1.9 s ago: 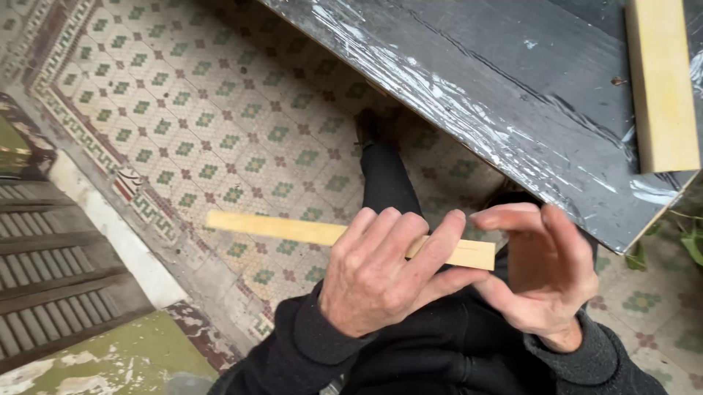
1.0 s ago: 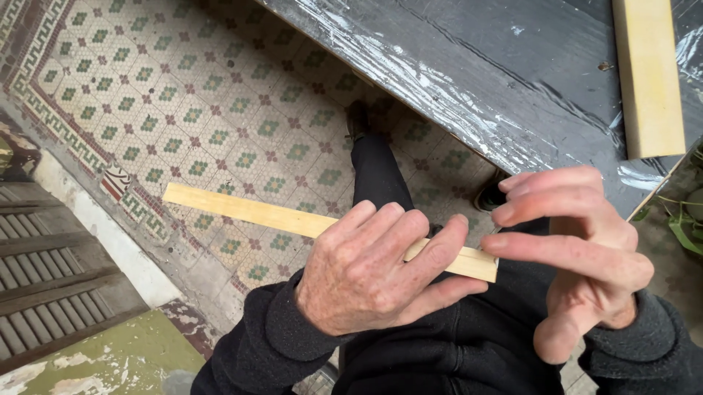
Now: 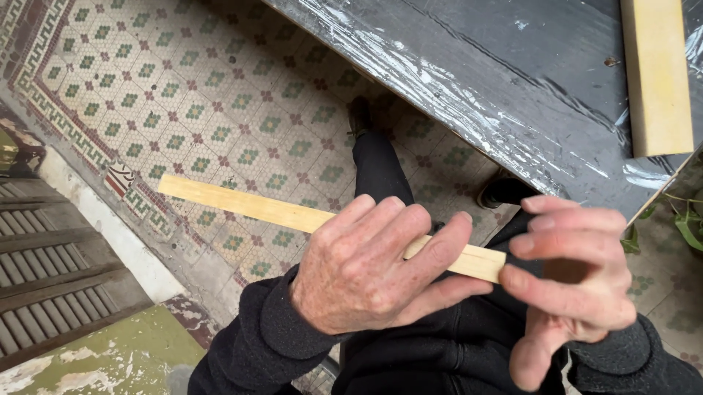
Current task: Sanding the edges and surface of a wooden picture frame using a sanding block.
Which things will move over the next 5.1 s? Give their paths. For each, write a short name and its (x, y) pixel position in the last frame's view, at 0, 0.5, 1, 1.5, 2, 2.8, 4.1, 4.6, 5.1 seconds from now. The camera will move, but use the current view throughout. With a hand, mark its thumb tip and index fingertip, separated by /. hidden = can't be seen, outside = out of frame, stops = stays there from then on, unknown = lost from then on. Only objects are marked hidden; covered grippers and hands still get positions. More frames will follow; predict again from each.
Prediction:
rectangular wooden picture frame: (330, 224) (324, 224) (322, 224) (327, 229) (342, 216) (339, 242) (350, 247) (336, 239) (291, 225)
left hand: (482, 277)/(461, 219) (477, 281)/(456, 220) (473, 283)/(452, 219) (476, 282)/(456, 223) (200, 202)/(246, 190) (375, 273)/(351, 270) (433, 285)/(410, 227) (362, 238)/(356, 209) (300, 254)/(311, 230)
right hand: outside/(505, 278) (570, 380)/(506, 277) (564, 341)/(537, 268) (574, 356)/(567, 285) (453, 261)/(558, 160) (424, 280)/(492, 186) (497, 388)/(446, 256) (555, 383)/(475, 248) (550, 283)/(421, 209)

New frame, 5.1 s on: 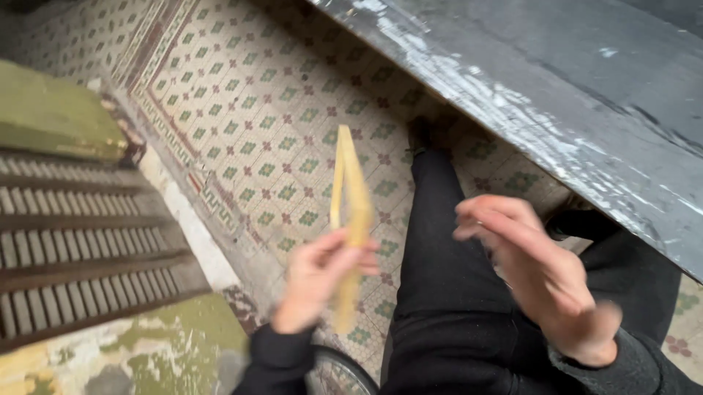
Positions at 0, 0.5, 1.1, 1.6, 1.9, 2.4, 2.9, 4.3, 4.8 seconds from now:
rectangular wooden picture frame: (349, 219) (340, 199) (355, 188) (363, 187) (365, 190) (360, 189) (411, 200) (512, 8) (538, 58)
left hand: (354, 247)/(366, 227) (482, 257)/(478, 244) (492, 257)/(492, 244) (491, 256)/(489, 244) (489, 257)/(488, 245) (492, 255)/(491, 243) (484, 247)/(481, 223) (415, 62)/(422, 63) (476, 147)/(480, 154)
right hand: (615, 302)/(481, 218) (527, 382)/(530, 237) outside/(547, 250) outside/(545, 275) (545, 363)/(538, 243) (605, 307)/(572, 216) (498, 307)/(571, 223) (556, 284)/(555, 230) (645, 278)/(577, 231)

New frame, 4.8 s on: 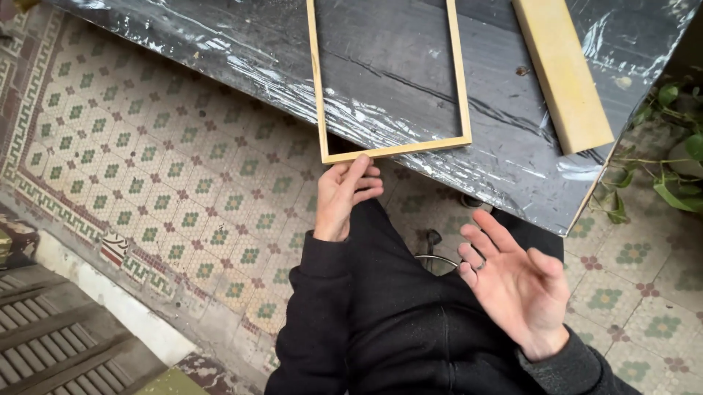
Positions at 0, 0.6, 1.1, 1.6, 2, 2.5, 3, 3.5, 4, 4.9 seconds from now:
rectangular wooden picture frame: (387, 55) (401, 63) (401, 63) (401, 63) (401, 63) (401, 63) (401, 63) (401, 63) (401, 63) (375, 77)
yellow sanding block: (560, 68) (560, 68) (560, 68) (560, 68) (560, 68) (560, 68) (560, 68) (560, 68) (560, 68) (557, 86)
left hand: (362, 158)/(371, 161) (333, 273)/(401, 155) (325, 298)/(377, 162) (312, 297)/(347, 163) (335, 287)/(371, 180) (401, 321)/(427, 227) (383, 320)/(410, 219) (330, 275)/(379, 183) (442, 347)/(424, 267) (427, 204)/(427, 183)
right hand: (535, 252)/(474, 214) (429, 362)/(414, 261) (416, 370)/(406, 248) (416, 377)/(400, 257) (415, 358)/(407, 241) (432, 307)/(428, 203) (400, 324)/(424, 229) (399, 393)/(404, 277) (415, 277)/(419, 188) (543, 131)/(570, 78)

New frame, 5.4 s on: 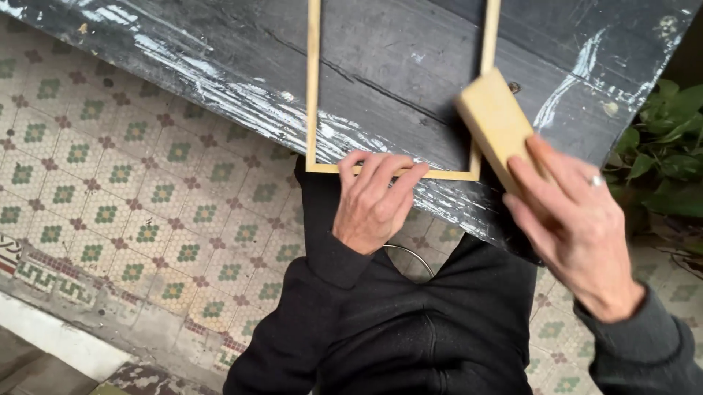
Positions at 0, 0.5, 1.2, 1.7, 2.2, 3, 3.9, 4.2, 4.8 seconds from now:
rectangular wooden picture frame: (400, 66) (410, 71) (406, 64) (407, 68) (410, 61) (427, 56) (412, 54) (416, 59) (418, 72)
yellow sanding block: (522, 154) (516, 151) (483, 185) (484, 175) (482, 163) (515, 160) (512, 188) (520, 173) (509, 162)
left hand: (411, 187)/(423, 164) (427, 180)/(424, 171) (426, 179)/(429, 170) (426, 180)/(425, 171) (421, 178)/(422, 169) (423, 179)/(422, 174) (424, 181)/(423, 178) (426, 183)/(427, 179) (426, 186)/(428, 178)
right hand: (510, 209)/(512, 168) (492, 200)/(490, 162) (497, 223)/(495, 187) (491, 215)/(492, 180) (483, 205)/(481, 173) (493, 208)/(487, 175) (494, 210)/(493, 170) (493, 200)/(494, 160) (493, 206)/(488, 169)

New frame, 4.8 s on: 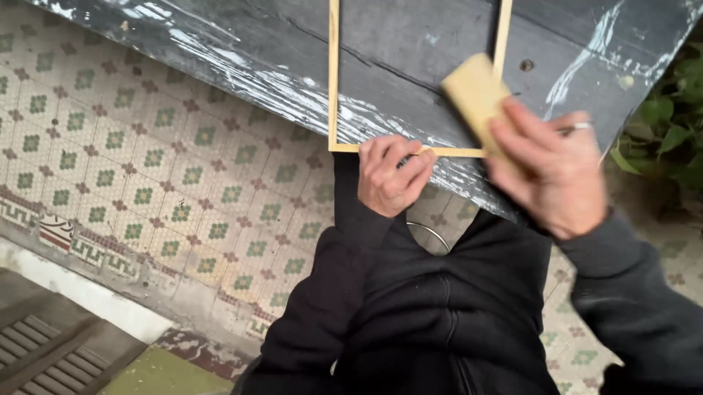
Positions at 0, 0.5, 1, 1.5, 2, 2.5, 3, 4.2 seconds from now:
rectangular wooden picture frame: (416, 49) (413, 48) (410, 38) (409, 32) (402, 29) (404, 35) (403, 37) (410, 49)
yellow sanding block: (505, 132) (521, 139) (518, 148) (502, 151) (502, 159) (506, 171) (497, 167) (517, 132)
right hand: (494, 177)/(488, 141) (496, 179)/(495, 140) (500, 172)/(499, 134) (490, 170)/(490, 130) (491, 173)/(493, 135) (506, 183)/(500, 146) (503, 190)/(493, 155) (496, 172)/(496, 141)

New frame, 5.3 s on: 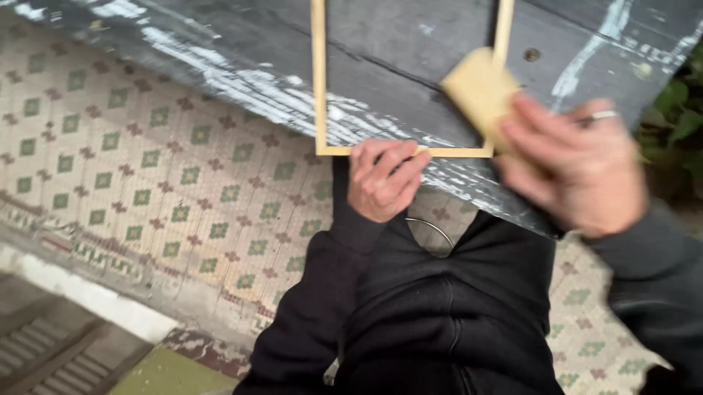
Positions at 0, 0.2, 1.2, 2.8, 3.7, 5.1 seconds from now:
rectangular wooden picture frame: (409, 44) (414, 45) (412, 36) (427, 24) (429, 66) (432, 63)
yellow sanding block: (516, 132) (548, 143) (496, 173) (671, 213) (668, 235) (527, 168)
left hand: (416, 168)/(425, 152) (415, 171)/(423, 158) (420, 164)/(417, 165) (491, 179)/(505, 143) (393, 160)/(406, 137) (462, 158)/(466, 142)
right hand: (497, 180)/(494, 145) (520, 187)/(515, 149) (514, 194)/(504, 157) (659, 233)/(660, 207) (690, 253)/(680, 199) (532, 203)/(537, 170)

